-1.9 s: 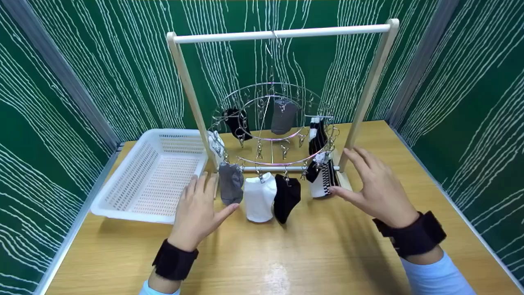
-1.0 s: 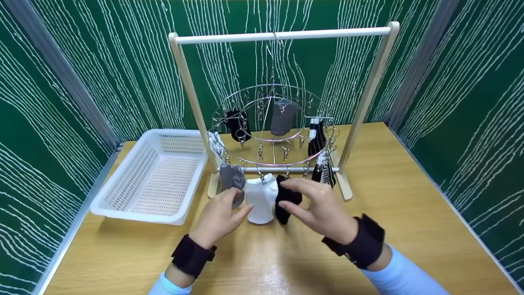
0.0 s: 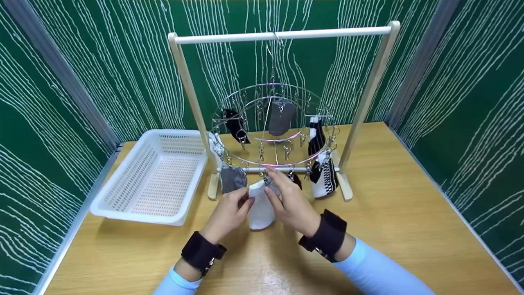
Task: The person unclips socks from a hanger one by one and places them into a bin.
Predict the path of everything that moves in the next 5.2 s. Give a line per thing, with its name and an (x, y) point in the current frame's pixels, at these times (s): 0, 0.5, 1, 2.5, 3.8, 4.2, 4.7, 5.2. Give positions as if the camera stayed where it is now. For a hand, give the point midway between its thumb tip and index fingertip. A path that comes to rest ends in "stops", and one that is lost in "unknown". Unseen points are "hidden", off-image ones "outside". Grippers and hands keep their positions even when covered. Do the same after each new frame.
white sock: (261, 205) (261, 209) (259, 214) (187, 183) (179, 183) (179, 189) (178, 192) (170, 194)
left hand: (264, 199) (263, 201) (267, 200) (194, 161) (189, 168) (191, 174) (191, 178) (195, 155)

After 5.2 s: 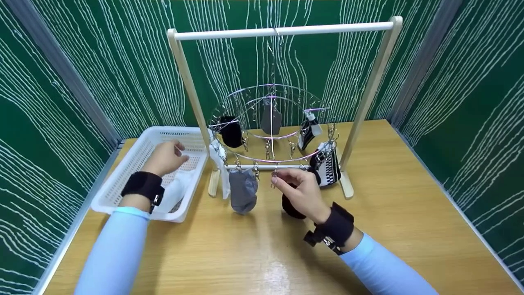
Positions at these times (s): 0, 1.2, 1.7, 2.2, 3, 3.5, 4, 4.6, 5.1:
left hand: (196, 152) (261, 158) (268, 163) (259, 163) (249, 158) (249, 156) (257, 162) stops
right hand: (283, 177) (281, 177) (278, 180) (284, 178) (309, 158) (306, 161) (298, 170) (287, 176) (280, 177)

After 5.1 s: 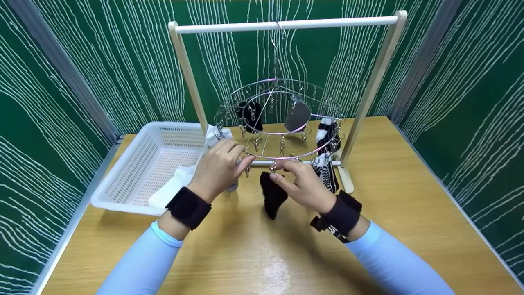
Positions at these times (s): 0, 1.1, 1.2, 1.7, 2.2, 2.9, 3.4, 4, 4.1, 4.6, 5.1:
black sock: (273, 195) (273, 195) (273, 195) (271, 193) (266, 203) (246, 210) (216, 190) (183, 154) (180, 154) (176, 173) (177, 179)
left hand: (259, 154) (266, 184) (270, 186) (285, 186) (281, 190) (262, 200) (234, 180) (194, 146) (192, 145) (188, 160) (187, 169)

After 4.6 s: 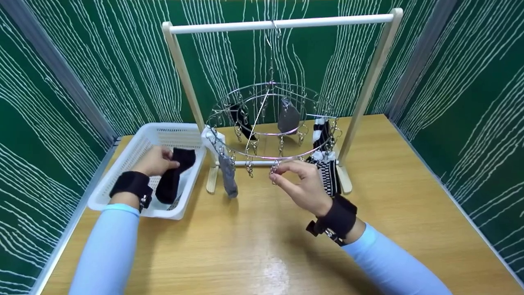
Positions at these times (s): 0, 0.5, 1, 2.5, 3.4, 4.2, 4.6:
black sock: (173, 175) (174, 180) (175, 186) hidden (170, 182) stops
left hand: (185, 161) (185, 170) (180, 180) (250, 142) (255, 156) (242, 151) (237, 149)
right hand: (282, 174) (281, 175) (282, 175) (284, 174) (282, 173) (326, 145) (329, 140)

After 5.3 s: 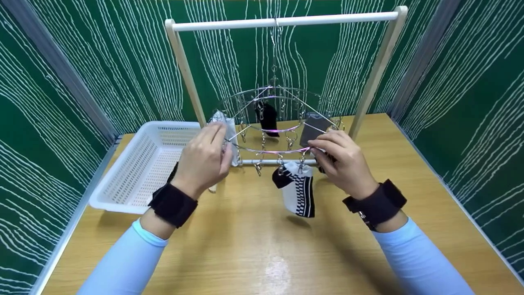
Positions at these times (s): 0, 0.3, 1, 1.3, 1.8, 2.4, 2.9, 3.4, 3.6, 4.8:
black and white checkered sock: (296, 189) (296, 189) (296, 189) (296, 189) (296, 189) (296, 189) (296, 189) (281, 195) (283, 196) (249, 200)
left hand: (239, 134) (263, 145) (261, 145) (259, 145) (256, 146) (256, 146) (261, 173) (278, 188) (281, 186) (257, 187)
right hand: (322, 145) (317, 146) (312, 153) (304, 167) (292, 167) (284, 170) (285, 170) (285, 170) (285, 170) (290, 167)

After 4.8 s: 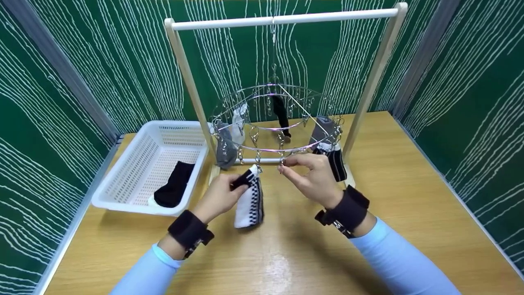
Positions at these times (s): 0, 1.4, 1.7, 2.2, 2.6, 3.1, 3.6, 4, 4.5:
black and white checkered sock: (249, 197) (161, 157) (157, 164) (174, 156) (187, 173) (177, 181) stops
left hand: (258, 185) (166, 140) (159, 147) (180, 157) (191, 179) (197, 155) (215, 120) (255, 138) (276, 155)

